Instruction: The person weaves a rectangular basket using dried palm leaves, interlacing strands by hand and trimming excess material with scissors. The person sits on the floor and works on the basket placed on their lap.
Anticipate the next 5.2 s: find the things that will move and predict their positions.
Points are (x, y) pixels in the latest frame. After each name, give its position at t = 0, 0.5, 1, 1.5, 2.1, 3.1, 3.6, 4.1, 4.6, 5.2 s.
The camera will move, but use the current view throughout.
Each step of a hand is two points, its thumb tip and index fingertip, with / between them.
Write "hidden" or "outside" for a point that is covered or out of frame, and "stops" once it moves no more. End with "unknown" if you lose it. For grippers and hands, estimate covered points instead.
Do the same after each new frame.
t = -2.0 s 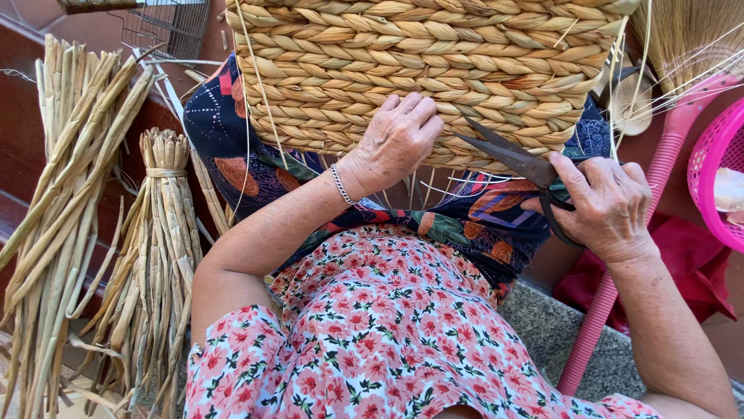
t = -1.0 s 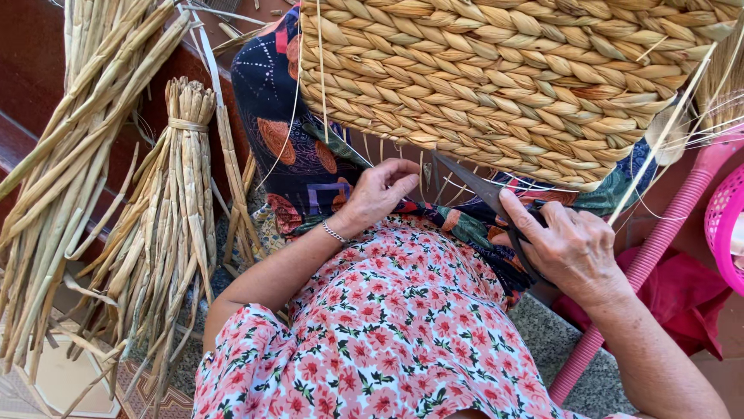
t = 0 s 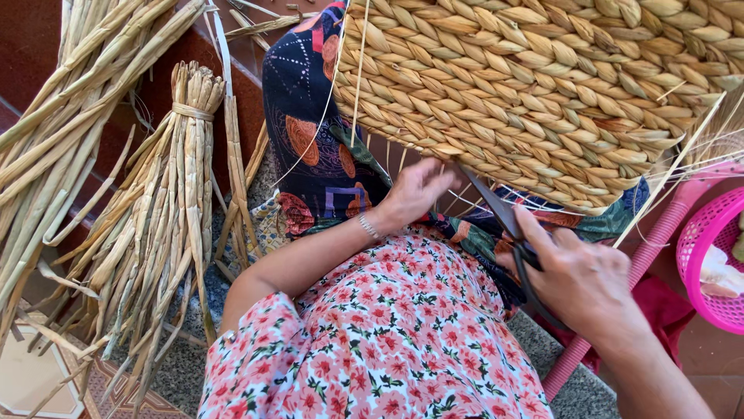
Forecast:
rectangular woven basket with yellow frame: (529, 91) (528, 76) (527, 80) (524, 82) (516, 88) (526, 82) (499, 86) (496, 66) (510, 63) (529, 44)
large black scissors: (506, 218) (512, 178) (498, 163) (516, 175) (478, 177) (546, 188) (666, 272) (574, 267) hidden hidden
left hand: (450, 178)/(454, 172) (421, 128)/(423, 114) (429, 125)/(425, 121) (381, 119)/(388, 108) (399, 138)/(397, 132) (349, 96)/(346, 90) outside outside outside outside
right hand: (502, 262)/(523, 211) (514, 200)/(529, 163) (515, 181)/(511, 146) (511, 197)/(529, 160) (493, 194)/(491, 161) (524, 217)/(564, 177) (651, 260)/(677, 263) (574, 248)/(594, 253) outside (722, 66)/outside

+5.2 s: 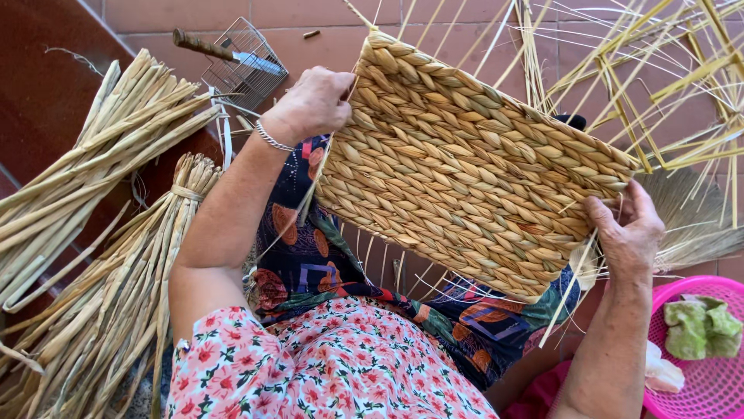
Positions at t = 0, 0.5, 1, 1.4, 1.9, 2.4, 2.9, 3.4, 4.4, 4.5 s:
rectangular woven basket with yellow frame: (465, 169) (473, 170) (467, 179) (504, 116) (520, 89) (504, 137) (480, 182) (447, 233) (443, 227) (443, 227)
left hand: (346, 97)/(349, 92) (353, 95)/(360, 86) (371, 75)/(357, 76) (361, 27)/(349, 18) (317, 7)/(339, 15) (339, 93)/(347, 90) (307, 132)/(318, 127) (311, 184)/(320, 184) (308, 279)/(301, 288) (325, 298)/(318, 306)
right hand: (589, 200)/(620, 174) (593, 197)/(613, 174) (603, 191)/(622, 176) (652, 165)/(702, 151) (651, 170)/(709, 143) (632, 193)/(669, 192) (608, 247)/(627, 256) (525, 306)/(540, 312) (501, 339)/(525, 349) (500, 339)/(524, 350)

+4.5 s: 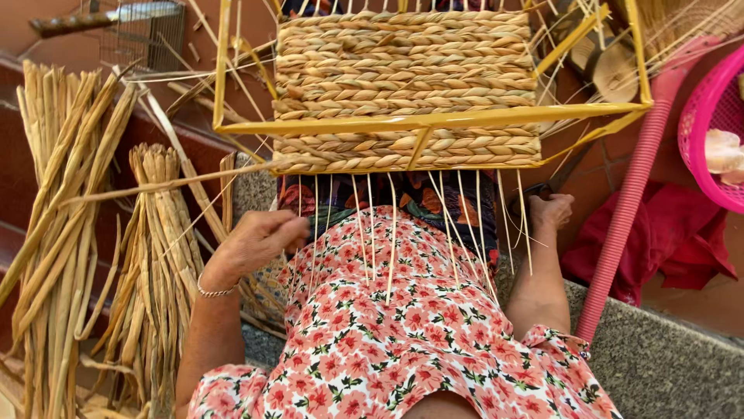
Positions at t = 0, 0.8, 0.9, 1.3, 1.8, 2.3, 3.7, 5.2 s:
large black scissors: (537, 193) (533, 221) (527, 208) (511, 190) (516, 203) (517, 227) (437, 159) (447, 151)
left hand: (302, 221)/(304, 230) (454, 134)/(452, 129) (459, 133)/(456, 127) (463, 126)/(462, 124) (452, 117)/(448, 116) (450, 169)/(449, 166) (355, 123)/(353, 126) (356, 104)/(352, 111)
right hand: (528, 188)/(559, 189) (522, 253)/(559, 216) (513, 238)/(547, 199) (506, 224)/(532, 186) (503, 232)/(531, 195) (510, 255)/(533, 215) (454, 192)/(452, 148) (453, 184)/(461, 142)

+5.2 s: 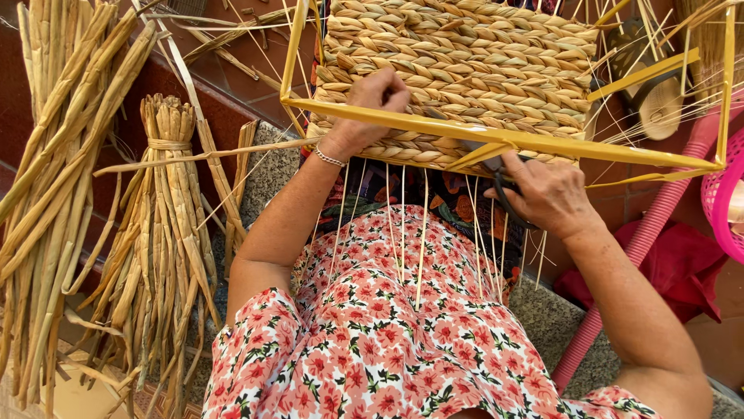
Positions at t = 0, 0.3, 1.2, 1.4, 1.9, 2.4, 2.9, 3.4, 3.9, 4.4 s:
large black scissors: (488, 157) (519, 144) (493, 130) (493, 129) (498, 132) (503, 135) (504, 91) (493, 83) (516, 91) (504, 84)
left hand: (404, 92)/(399, 99) (434, 59)/(437, 59) (470, 71)/(467, 71) (472, 71)/(467, 71) (473, 73)/(463, 74) (456, 35)/(454, 42) (475, 7)/(471, 4) (469, 11)/(469, 7) outside (460, 15)/(457, 14)
right hand: (488, 191)/(506, 151) (510, 187)/(540, 147) (495, 176)/(522, 148) (499, 175)/(519, 156) (498, 173)/(520, 135) (507, 170)/(522, 127) (494, 128)/(519, 88) (484, 123)/(507, 77) (502, 129)/(532, 86) (495, 123)/(521, 78)

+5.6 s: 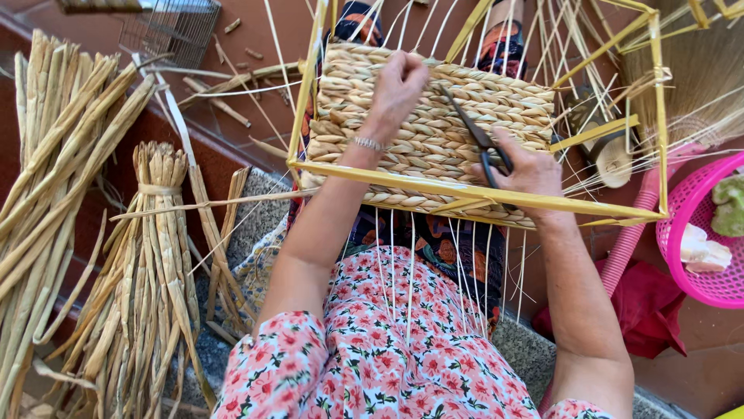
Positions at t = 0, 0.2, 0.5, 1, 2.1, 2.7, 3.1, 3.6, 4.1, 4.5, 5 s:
rectangular woven basket with yellow frame: (430, 135) (430, 135) (430, 135) (429, 134) (428, 132) (431, 130) (418, 125) (406, 124) (410, 124) (420, 115) (414, 113)
large black scissors: (480, 139) (464, 130) (444, 121) (447, 130) (430, 124) (444, 135) (413, 134) (404, 132) (406, 138) (407, 151) (407, 148)
left hand: (431, 70)/(428, 74) (410, 163)/(406, 163) (348, 217)/(357, 213) (393, 180)/(398, 172) (386, 166)/(391, 151) (396, 184)/(395, 182) (372, 216)/(371, 211) (258, 130)/(265, 127) (339, 113)/(339, 115) (345, 125)/(341, 121) (333, 126)/(336, 119)
right hand: (473, 168)/(494, 129) (463, 165)/(475, 123) (448, 156)/(453, 117) (455, 164)/(457, 127) (444, 157)/(440, 121) (452, 168)/(457, 126) (435, 164)/(424, 124) (429, 164)/(417, 123) (433, 161)/(416, 130) (436, 179)/(421, 147) (433, 176)/(421, 142)

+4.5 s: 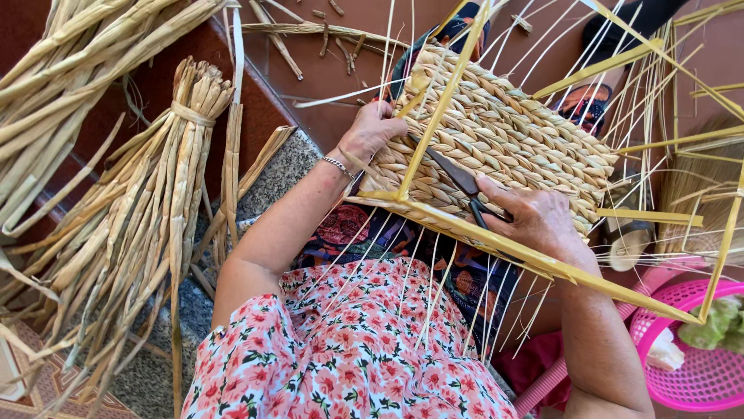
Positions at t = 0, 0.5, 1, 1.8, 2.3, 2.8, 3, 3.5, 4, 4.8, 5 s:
rectangular woven basket with yellow frame: (491, 151) (492, 151) (499, 152) (505, 156) (505, 160) (509, 154) (508, 153) (508, 154) (506, 154) (487, 143) (483, 142)
large black scissors: (465, 182) (472, 182) (473, 184) (463, 179) (483, 164) (489, 161) (492, 164) (489, 161) (477, 157) (482, 136) (475, 126)
left hand: (407, 128)/(403, 122) (400, 127)/(404, 121) (404, 131)/(409, 114) (401, 130)/(407, 115) (405, 130)/(400, 116) (396, 88)/(401, 78) (406, 90)/(409, 76) (422, 88)/(421, 82) (421, 90)/(424, 90) (398, 76)/(400, 58) (408, 71)/(406, 54)
right hand: (484, 219)/(480, 183) (488, 219)/(487, 182) (483, 222)/(489, 184) (475, 217)/(480, 179) (486, 201)/(498, 163) (496, 196)/(507, 159) (499, 199)/(509, 161) (498, 197)/(507, 159) (481, 193)/(493, 151) (493, 172)/(499, 131) (490, 164)/(490, 120)

